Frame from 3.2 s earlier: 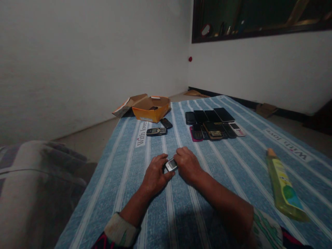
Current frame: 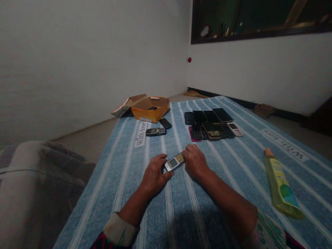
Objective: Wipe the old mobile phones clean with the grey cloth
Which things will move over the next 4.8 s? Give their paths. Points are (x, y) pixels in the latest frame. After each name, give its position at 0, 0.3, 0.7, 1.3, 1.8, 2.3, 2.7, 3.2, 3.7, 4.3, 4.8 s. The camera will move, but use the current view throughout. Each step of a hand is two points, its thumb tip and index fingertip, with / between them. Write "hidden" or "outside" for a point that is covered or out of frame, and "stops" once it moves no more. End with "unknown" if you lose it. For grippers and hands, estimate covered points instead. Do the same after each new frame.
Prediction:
right hand: (186, 155)/(184, 158) (177, 164)/(175, 167) (171, 170)/(169, 173) (181, 161)/(178, 165) (171, 167)/(170, 170) (169, 166)/(168, 168) (166, 168)/(164, 170) (176, 162)/(174, 166) (172, 170)/(170, 173) (175, 165)/(173, 169) (180, 159)/(170, 157)

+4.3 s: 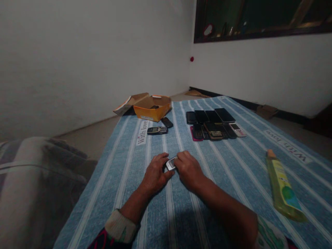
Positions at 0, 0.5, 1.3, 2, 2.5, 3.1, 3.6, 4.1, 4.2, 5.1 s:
grey cloth: hidden (176, 157) (187, 149) (183, 155) hidden hidden hidden hidden hidden hidden
right hand: (176, 164)/(174, 168) (181, 158)/(171, 155) (187, 151)/(187, 143) (185, 157)/(183, 158) (179, 167)/(175, 167) (180, 163)/(177, 163) (179, 164)/(175, 164) (180, 159)/(177, 160) (181, 157)/(179, 158) (190, 154)/(187, 156)

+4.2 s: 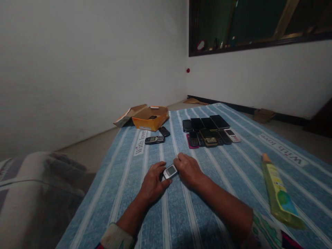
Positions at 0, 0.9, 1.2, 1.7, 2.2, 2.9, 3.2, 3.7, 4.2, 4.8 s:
right hand: (178, 166)/(176, 167) (187, 163)/(184, 164) (180, 170)/(178, 171) (179, 166)/(175, 165) (174, 172)/(171, 168) (182, 174)/(179, 175) (183, 166)/(181, 168) (187, 165)/(184, 166) (190, 164)/(186, 165) (185, 166)/(183, 168)

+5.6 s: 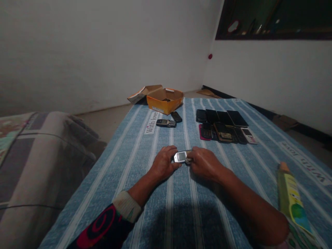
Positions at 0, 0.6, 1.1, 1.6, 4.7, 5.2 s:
silver keypad phone: (184, 156) (185, 155) (184, 155) (219, 142) (232, 131) (232, 131)
grey cloth: hidden (196, 163) (205, 160) (204, 189) hidden hidden
left hand: (178, 165)/(180, 155) (178, 164)/(179, 155) (178, 164)/(179, 154) (209, 140)/(216, 137) (162, 132)/(164, 130) (161, 129)/(162, 120)
right hand: (192, 160)/(189, 161) (197, 166)/(191, 162) (209, 164)/(202, 158) (210, 194)/(196, 189) unknown

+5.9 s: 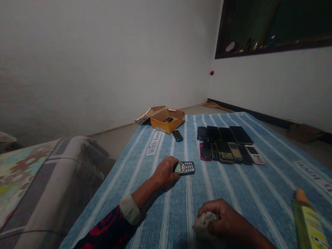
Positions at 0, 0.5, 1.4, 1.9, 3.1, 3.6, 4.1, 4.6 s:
grey cloth: (205, 224) (214, 180) (205, 174) (197, 179) hidden (201, 182) (201, 181) (199, 180)
dark Nokia phone with white keys: (183, 167) (191, 178) (192, 180) (188, 180) stops
left hand: (177, 176)/(178, 169) (185, 185)/(187, 177) (188, 187)/(191, 173) (187, 186)/(189, 173) (187, 188)/(190, 175) (187, 189)/(189, 173) (182, 190)/(184, 175) (183, 188)/(185, 177)
right hand: (210, 233)/(199, 226) (217, 183)/(210, 174) (207, 177)/(201, 170) (202, 186)/(195, 184) (199, 183)/(195, 183) (208, 188)/(200, 184) (206, 187)/(201, 188) (202, 184)/(197, 184)

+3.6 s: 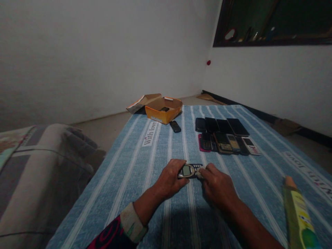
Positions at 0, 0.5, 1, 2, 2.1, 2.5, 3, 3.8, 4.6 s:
right hand: (208, 178)/(199, 174) (205, 177)/(200, 178) (202, 175)/(196, 174) (210, 177)/(204, 175) (210, 178)/(204, 178) (205, 169)/(200, 170) (197, 170)/(194, 171) (197, 174)/(194, 175) unknown

